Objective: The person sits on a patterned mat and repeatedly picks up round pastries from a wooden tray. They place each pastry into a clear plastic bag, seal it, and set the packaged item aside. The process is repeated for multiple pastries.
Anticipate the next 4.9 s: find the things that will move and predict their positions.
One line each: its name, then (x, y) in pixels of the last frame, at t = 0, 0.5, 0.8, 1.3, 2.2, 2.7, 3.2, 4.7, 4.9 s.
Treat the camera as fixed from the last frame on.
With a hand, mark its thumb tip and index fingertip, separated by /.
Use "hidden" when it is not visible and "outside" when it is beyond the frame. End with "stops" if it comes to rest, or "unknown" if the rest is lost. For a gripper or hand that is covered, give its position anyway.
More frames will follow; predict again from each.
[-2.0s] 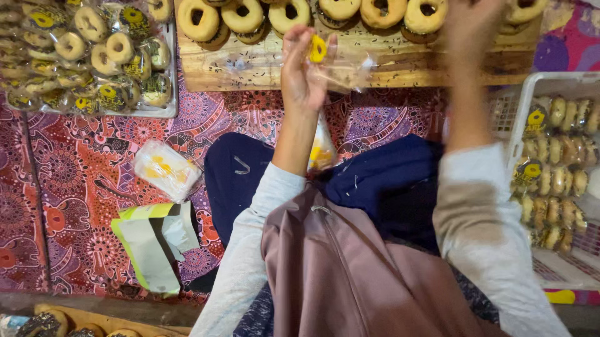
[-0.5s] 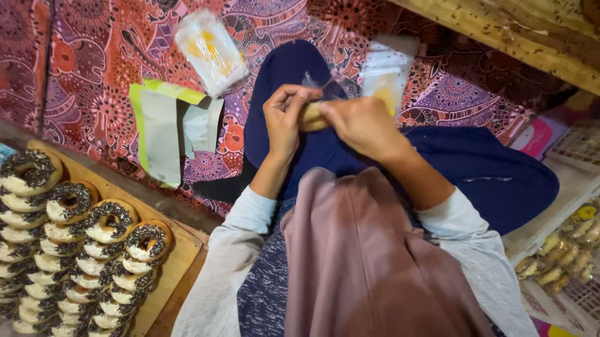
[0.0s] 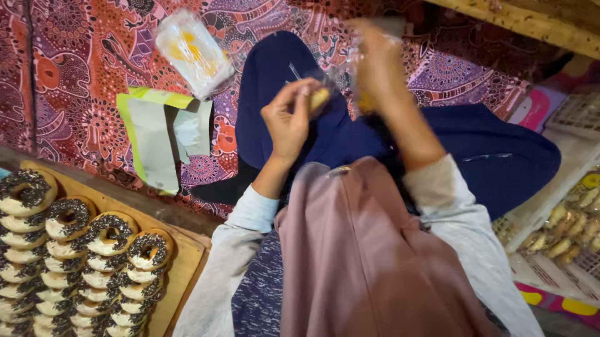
chocolate sprinkle donut: (319, 98) (318, 109) (305, 74) (427, 83) (431, 89) stops
clear plastic bag with yellow logo: (322, 92) (318, 103) (306, 77) (426, 83) (431, 89) stops
chocolate sprinkle donut: hidden hidden hidden hidden hidden hidden outside (301, 110) (309, 105)
clear plastic bag with yellow logo: hidden hidden hidden hidden outside outside outside (300, 102) (307, 100)
left hand: (304, 91)/(311, 86) (300, 77)/(309, 76) (301, 84)/(301, 93) (383, 62)/(379, 57) outside unknown
right hand: (348, 57)/(341, 35) (341, 78)/(324, 71) (341, 78)/(344, 83) (448, 61)/(466, 49) outside outside outside (299, 93)/(297, 83) (308, 74)/(297, 52)

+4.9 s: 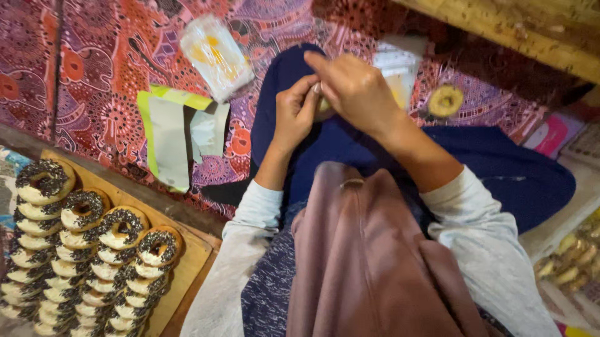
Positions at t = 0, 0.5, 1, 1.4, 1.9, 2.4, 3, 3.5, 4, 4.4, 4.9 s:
chocolate sprinkle donut: (324, 107) (327, 116) (320, 86) (394, 92) (448, 99) stops
clear plastic bag with yellow logo: (323, 101) (325, 109) (320, 86) (394, 92) (448, 99) stops
chocolate sprinkle donut: hidden hidden hidden hidden hidden hidden hidden hidden outside outside (303, 95)
clear plastic bag with yellow logo: hidden hidden hidden hidden (425, 68) outside outside outside outside outside (305, 86)
left hand: (318, 87)/(325, 80) (291, 81)/(302, 72) (314, 95)/(317, 96) (400, 93)/(393, 92) (423, 70)/(428, 63) (457, 37)/(472, 20) outside unknown
right hand: (329, 74)/(320, 52) (342, 108)/(319, 93) (364, 83)/(360, 84) (421, 85)/(425, 75) (440, 50)/(471, 31) (473, 13)/outside outside unknown

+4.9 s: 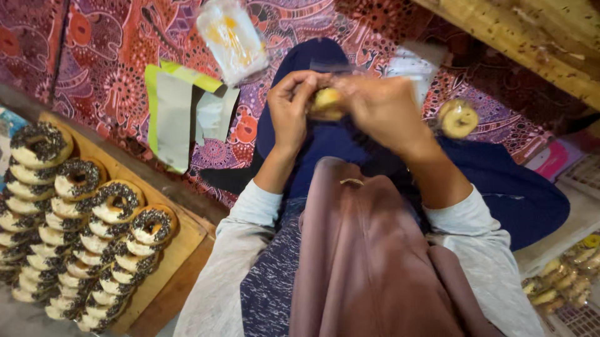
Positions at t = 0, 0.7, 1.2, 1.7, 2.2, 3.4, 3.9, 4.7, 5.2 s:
chocolate sprinkle donut: (327, 102) (330, 105) (324, 81) (472, 126) (498, 143) (580, 278) outside hidden hidden
clear plastic bag with yellow logo: (330, 94) (331, 96) (326, 83) (472, 126) (494, 143) (580, 278) outside hidden hidden
clear plastic bag with yellow logo: hidden hidden hidden hidden hidden hidden hidden (419, 89) (499, 32)
left hand: (312, 78)/(319, 76) (309, 96)/(306, 83) (307, 98)/(312, 102) (450, 117)/(450, 109) (468, 107)/(462, 110) (501, 77)/(499, 61) (404, 48)/(401, 23) (418, 80)/(416, 80) (481, 28)/(486, 9)
right hand: (338, 91)/(341, 86) (345, 119)/(346, 89) (356, 89)/(356, 93) (479, 120)/(477, 113) (503, 148)/(504, 131) (579, 276)/(591, 278) outside (462, 83)/(478, 73) (508, 66)/(527, 41)

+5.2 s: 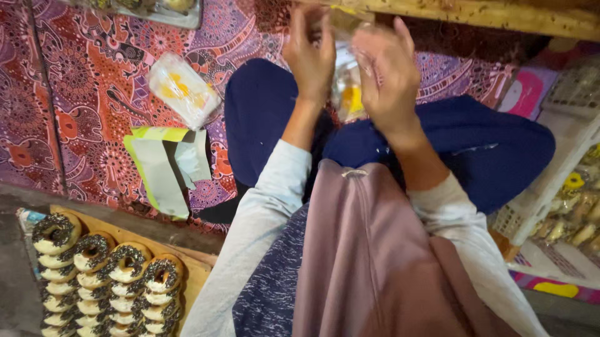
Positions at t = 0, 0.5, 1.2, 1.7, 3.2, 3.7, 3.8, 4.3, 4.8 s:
chocolate sprinkle donut: hidden hidden hidden hidden hidden hidden hidden outside (265, 8)
clear plastic bag with yellow logo: (342, 23) (336, 37) (340, 45) (349, 52) (300, 33) (271, 17) (266, 12) outside (262, 6)
left hand: (333, 22)/(325, 6) (323, 26)/(318, 18) (336, 34)/(326, 34) (340, 44)/(334, 45) (256, 19)/(274, 17) (234, 7)/outside outside outside (317, 84)/(271, 29)
right hand: (360, 51)/(361, 26) (346, 43)/outside (385, 13)/outside (360, 45)/(363, 39) unknown

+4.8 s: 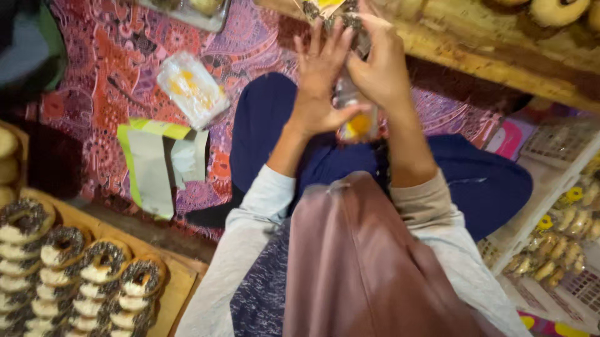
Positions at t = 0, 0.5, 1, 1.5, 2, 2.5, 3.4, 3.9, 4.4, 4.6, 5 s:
chocolate sprinkle donut: (335, 13) (280, 126) (287, 118) (293, 118) (380, 94) (422, 110) stops
clear plastic bag with yellow logo: (333, 11) (282, 116) (288, 111) (293, 112) (378, 95) (422, 110) stops
chocolate sprinkle donut: hidden hidden hidden hidden hidden hidden hidden hidden outside (315, 56) (278, 141)
clear plastic bag with yellow logo: hidden hidden hidden hidden hidden (371, 93) outside outside outside (306, 53) (279, 129)
left hand: (364, 93)/(336, 34) (259, 102)/(266, 100) (266, 110)/(269, 103) (265, 105)/(271, 104) (359, 96)/(352, 91) (372, 89)/(368, 75) outside outside (337, 29)/outside (324, 91)/(315, 67) (261, 108)/(266, 99)
right hand: (350, 41)/outside (278, 126)/(281, 123) (319, 87)/(320, 59) (302, 93)/(297, 93) (389, 80)/(391, 76) (379, 71)/(384, 62) (361, 9)/outside unknown

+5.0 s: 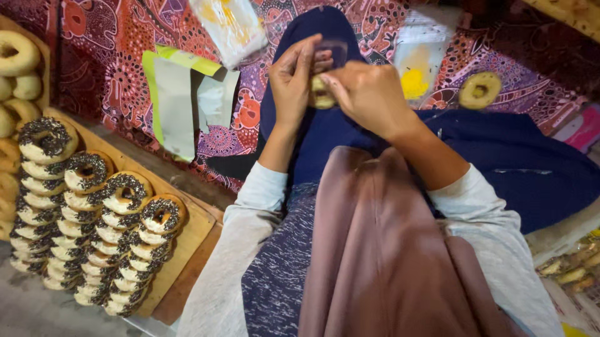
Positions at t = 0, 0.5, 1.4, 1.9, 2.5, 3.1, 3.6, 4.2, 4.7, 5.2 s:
chocolate sprinkle donut: (322, 92) (329, 74) (368, 63) (429, 77) (488, 91) stops
clear plastic bag with yellow logo: (325, 77) (334, 66) (368, 64) (429, 78) (488, 91) stops
chocolate sprinkle donut: hidden hidden hidden hidden hidden hidden outside outside (351, 98) (341, 91)
clear plastic bag with yellow logo: hidden hidden hidden (429, 56) (475, 30) outside outside outside (361, 81) (348, 77)
left hand: (308, 49)/(314, 39) (309, 63)/(314, 53) (370, 73)/(366, 77) (426, 53)/(433, 42) (475, 4)/outside outside outside (476, 71)/(484, 21) (338, 61)/(343, 56) (329, 62)/(332, 49)
right hand: (323, 83)/(329, 80) (358, 38)/(359, 7) (402, 69)/(401, 67) (488, 52)/(530, 40) (493, 28)/(497, 6) unknown

